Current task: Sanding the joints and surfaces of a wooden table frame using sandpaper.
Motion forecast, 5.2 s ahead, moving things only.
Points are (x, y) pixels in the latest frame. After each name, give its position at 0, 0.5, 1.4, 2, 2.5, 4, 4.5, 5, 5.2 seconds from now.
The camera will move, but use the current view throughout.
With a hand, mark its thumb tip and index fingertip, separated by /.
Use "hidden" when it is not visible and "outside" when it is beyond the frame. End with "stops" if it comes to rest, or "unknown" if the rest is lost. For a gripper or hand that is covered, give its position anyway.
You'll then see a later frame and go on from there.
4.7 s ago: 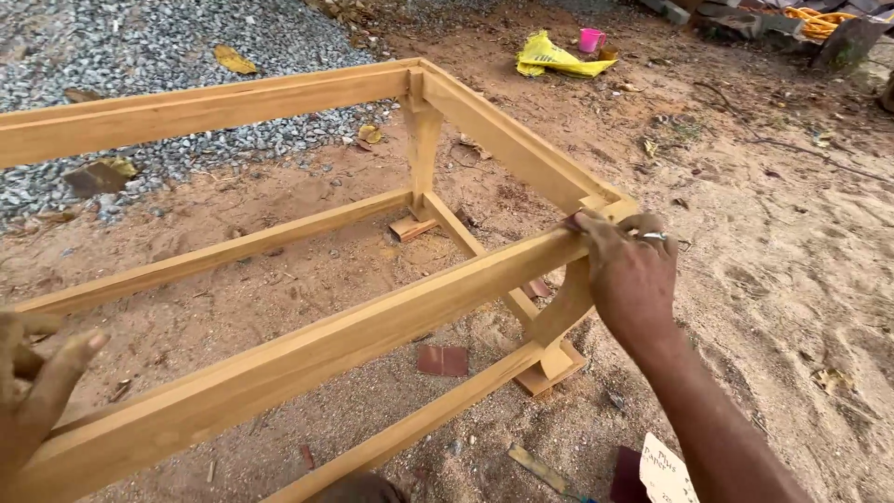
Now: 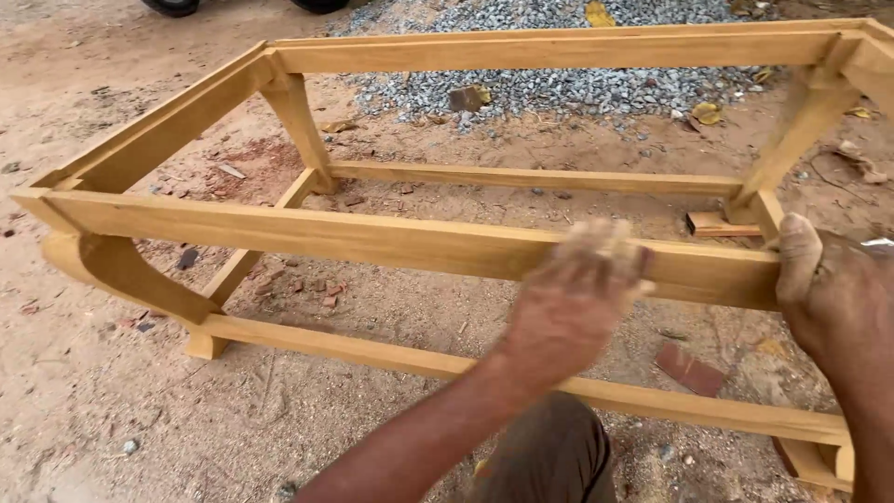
folded maroon sandpaper piece: (636, 261) (689, 278) (751, 273) (826, 280) (517, 238) hidden hidden hidden outside
left hand: (628, 290)/(614, 240) (682, 299)/(663, 272) (762, 297)/(739, 247) (778, 291)/(805, 251) (510, 255)/(511, 221) outside (499, 298)/(485, 236) (350, 195)/(307, 160) (651, 271)/(634, 206)

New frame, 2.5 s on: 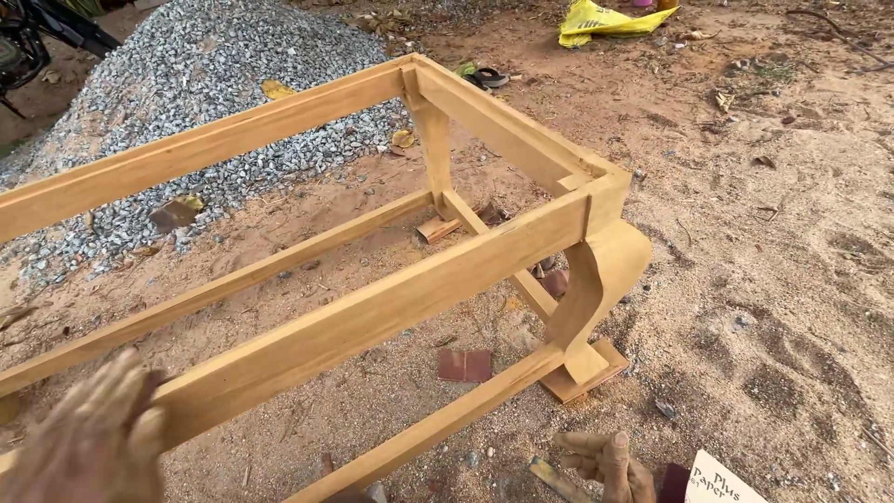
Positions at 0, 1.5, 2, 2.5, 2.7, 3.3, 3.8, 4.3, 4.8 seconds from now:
folded maroon sandpaper piece: (151, 383) hidden hidden hidden (571, 439) (510, 328) (489, 247) (413, 307) (437, 273)
left hand: (147, 408)/(133, 370) (504, 285)/(484, 226) (86, 500)/(4, 451) outside (180, 392)/(161, 324) (388, 302)/(400, 273) (400, 281)/(396, 301) (389, 262)/(398, 291) (385, 265)/(396, 290)

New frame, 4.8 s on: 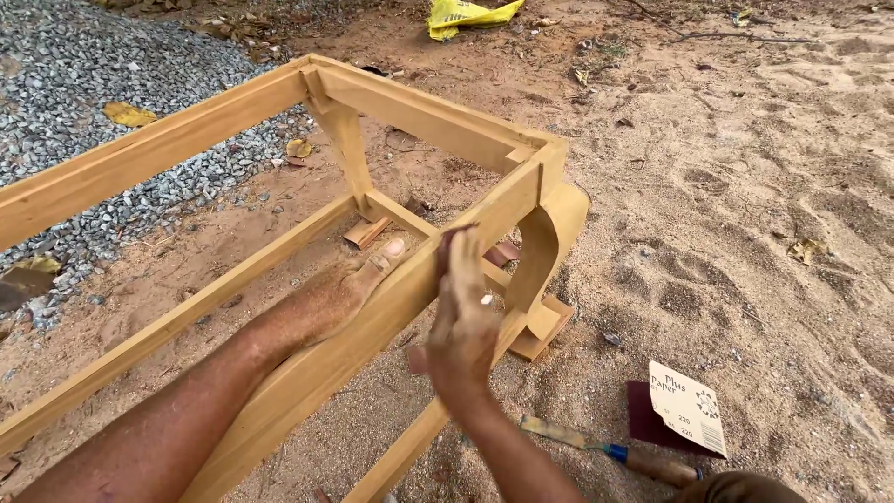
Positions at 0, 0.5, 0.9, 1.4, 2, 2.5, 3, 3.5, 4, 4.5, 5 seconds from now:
folded maroon sandpaper piece: (454, 242) (523, 185) (516, 204) (449, 271) (526, 205) (473, 235) (496, 200) (522, 180) (465, 248) (453, 251) (514, 206)
left hand: (394, 249)/(396, 276) (400, 253)/(390, 297) (406, 250)/(393, 303) (402, 258)/(399, 272) (399, 250)/(389, 296) (399, 251)/(392, 293) (400, 253)/(395, 296) (401, 249)/(396, 299) (402, 249)/(390, 299) (401, 250)/(390, 297) (397, 250)/(391, 289)
right hand: (453, 275)/(469, 234) (503, 230)/(522, 199) (495, 249)/(512, 216) (458, 284)/(476, 244) (503, 234)/(516, 202) (480, 255)/(499, 218) (490, 235)/(500, 200) (506, 221)/(525, 182) (472, 269)/(486, 227) (457, 277)/(479, 239) (502, 244)/(523, 205)

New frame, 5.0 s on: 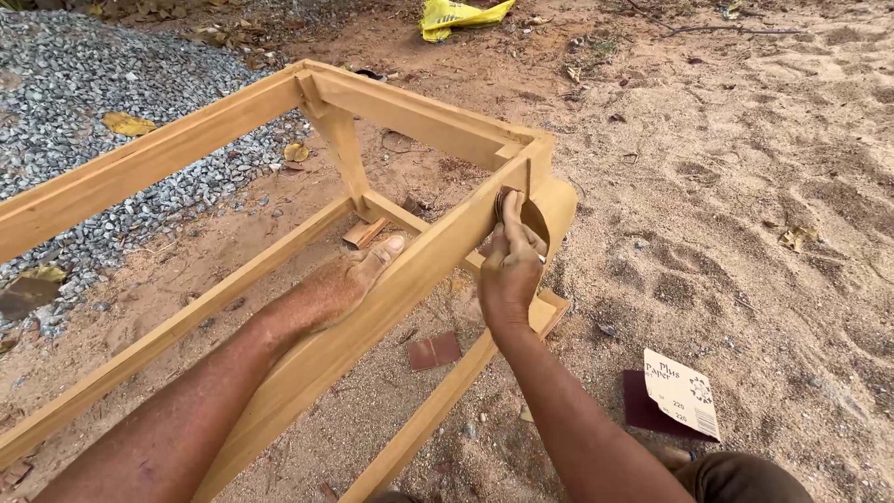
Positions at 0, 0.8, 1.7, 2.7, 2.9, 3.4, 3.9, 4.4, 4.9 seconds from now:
folded maroon sandpaper piece: (501, 203) (503, 211) (508, 201) (519, 190) (511, 216) (518, 181) (513, 210) (514, 176) (503, 215)
left hand: (391, 247)/(386, 285) (393, 247)/(386, 290) (391, 255)/(397, 286) (395, 253)/(400, 271) (395, 250)/(399, 285) (394, 253)/(404, 268) (393, 251)/(401, 281) (397, 249)/(405, 275) (392, 255)/(404, 261)
right hand: (490, 239)/(509, 202) (490, 244)/(507, 208) (500, 214)/(521, 187) (511, 200)/(514, 189) (507, 215)/(513, 199) (508, 198)/(522, 180) (509, 209)/(520, 189) (501, 195)/(519, 176) (494, 217)/(513, 194)

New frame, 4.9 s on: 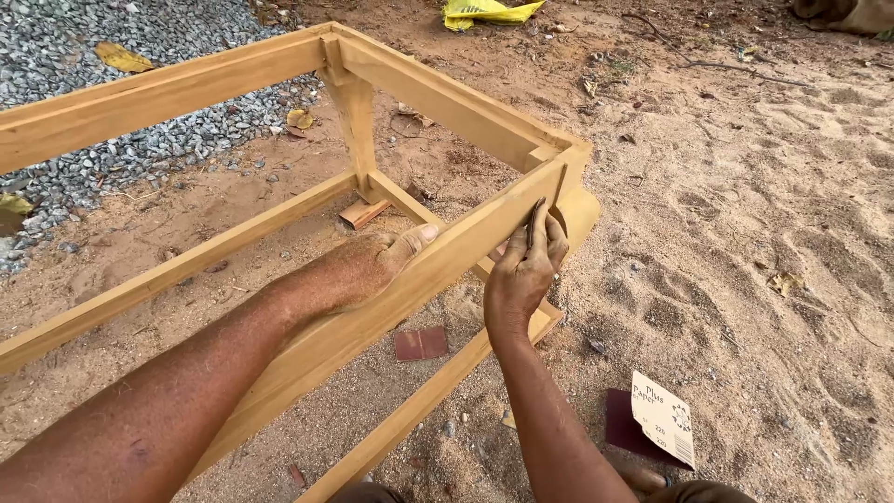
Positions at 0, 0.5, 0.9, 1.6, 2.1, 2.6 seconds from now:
folded maroon sandpaper piece: (535, 217) (541, 181) (543, 177) (528, 195) (508, 234) (535, 200)
left hand: (419, 241)/(425, 249) (418, 247)/(429, 247) (415, 247)/(427, 241) (417, 245)/(410, 266) (420, 246)/(419, 252) (415, 244)/(414, 259)
right hand: (527, 218)/(547, 196) (526, 204)/(547, 186) (525, 208)/(547, 185) (511, 226)/(534, 201) (500, 247)/(521, 218) (517, 221)/(536, 194)

